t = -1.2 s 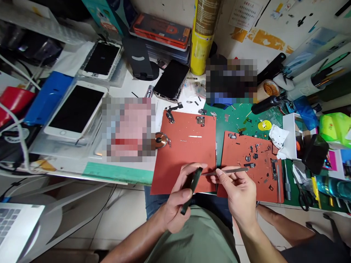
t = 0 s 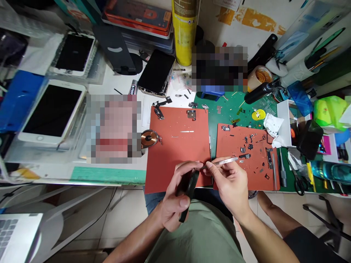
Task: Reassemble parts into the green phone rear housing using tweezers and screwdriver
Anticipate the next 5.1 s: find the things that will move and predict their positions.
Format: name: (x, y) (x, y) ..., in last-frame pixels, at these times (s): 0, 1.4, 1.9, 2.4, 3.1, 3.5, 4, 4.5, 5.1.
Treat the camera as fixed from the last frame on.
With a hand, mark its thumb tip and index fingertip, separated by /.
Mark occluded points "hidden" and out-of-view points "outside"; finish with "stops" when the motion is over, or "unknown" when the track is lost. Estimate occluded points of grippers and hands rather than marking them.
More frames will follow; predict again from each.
green phone rear housing: (189, 194) (179, 185) (179, 187) (180, 188) (180, 188) (180, 188) stops
metal tweezers: (220, 163) (215, 190) (216, 189) (220, 180) (219, 173) stops
left hand: (172, 199)/(191, 168) (155, 191)/(187, 164) (161, 188)/(188, 164) (172, 190)/(191, 166) (174, 193)/(192, 168) (173, 192)/(190, 165) (163, 203)/(187, 166) (159, 205)/(187, 165) (159, 206)/(188, 164)
right hand: (207, 162)/(209, 166) (206, 186)/(207, 184) (208, 186)/(208, 184) (211, 180)/(214, 177) (213, 175)/(215, 172) stops

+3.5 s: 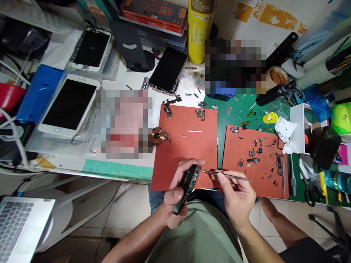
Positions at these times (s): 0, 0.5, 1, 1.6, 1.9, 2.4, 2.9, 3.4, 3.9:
metal tweezers: (227, 175) (227, 175) (226, 175) (225, 175) (222, 182) (223, 193) (228, 178) stops
left hand: (181, 193)/(198, 166) (171, 203)/(194, 166) (167, 205)/(195, 165) (166, 205)/(195, 164) (172, 215)/(194, 166) (177, 214)/(194, 167) (174, 212)/(196, 166) (181, 211)/(193, 165) (172, 217)/(196, 168)
right hand: (221, 176)/(223, 174) (220, 175)/(223, 174) (219, 176)/(222, 174) (219, 176)/(221, 174) (218, 183)/(220, 181) (214, 190)/(214, 188) (222, 178)/(225, 177) (220, 176)/(223, 175) (219, 176)/(222, 175)

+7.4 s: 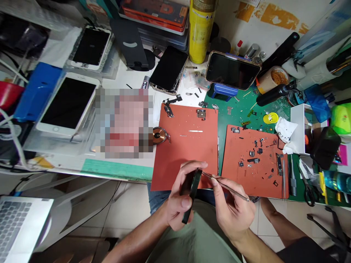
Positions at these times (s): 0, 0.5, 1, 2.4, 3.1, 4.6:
metal tweezers: (225, 186) (226, 180) (229, 200) hidden hidden (231, 198)
right hand: (215, 184)/(216, 180) (217, 179)/(217, 177) (219, 192)/(213, 193) (211, 198)/(217, 209) (213, 199)/(216, 208) (222, 195)/(222, 196)

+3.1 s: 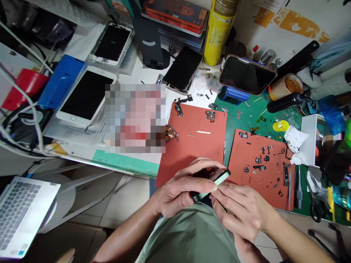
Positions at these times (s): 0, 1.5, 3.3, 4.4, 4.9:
green phone rear housing: (210, 183) (205, 180) (194, 177) (192, 166) (193, 168)
metal tweezers: hidden (235, 204) (250, 199) (244, 195) (251, 194)
left hand: (194, 206)/(218, 190) (190, 205)/(211, 184) (203, 182)/(207, 161) (204, 182)/(212, 181) (200, 181)/(212, 182)
right hand: (217, 202)/(219, 212) (226, 199)/(226, 200) (246, 201)/(251, 200) (239, 197)/(245, 197) (254, 193)/(253, 192)

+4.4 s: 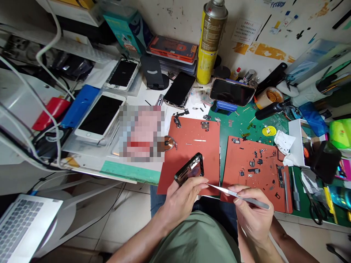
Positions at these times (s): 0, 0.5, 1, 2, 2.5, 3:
green phone rear housing: (190, 170) (191, 172) (193, 174) (193, 174) (195, 180) (201, 184)
metal tweezers: (238, 195) (244, 194) (241, 189) (240, 189) (235, 186) (232, 186)
left hand: (201, 185)/(208, 183) (198, 185)/(208, 184) (202, 187)/(211, 178) (203, 187)/(210, 180) (198, 189)/(198, 164) (200, 191)/(204, 168)
right hand: (234, 198)/(238, 197) (246, 192)/(246, 192) (239, 186)/(240, 187) (239, 186)/(240, 187) (234, 184)/(236, 185) (223, 183)/(225, 183)

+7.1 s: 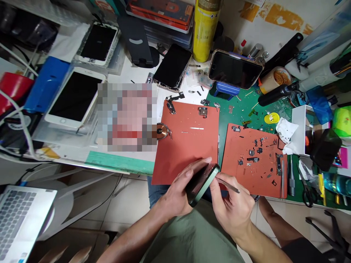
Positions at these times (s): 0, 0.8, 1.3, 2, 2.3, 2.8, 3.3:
green phone rear housing: (203, 184) (202, 184) (181, 164) (184, 165) stops
metal tweezers: (227, 184) (234, 186) (237, 183) (239, 189) (225, 187) (212, 199) (211, 199)
left hand: (196, 184)/(194, 167) (201, 186)/(201, 162) (154, 153)/(154, 134) (154, 150)/(167, 139) (156, 150)/(171, 141) stops
right hand: (215, 177)/(211, 177) (218, 183)/(219, 179) (234, 181)/(236, 181) (233, 187)/(236, 185) (219, 186)/(221, 184) (207, 192)/(200, 192) (207, 194)/(200, 190)

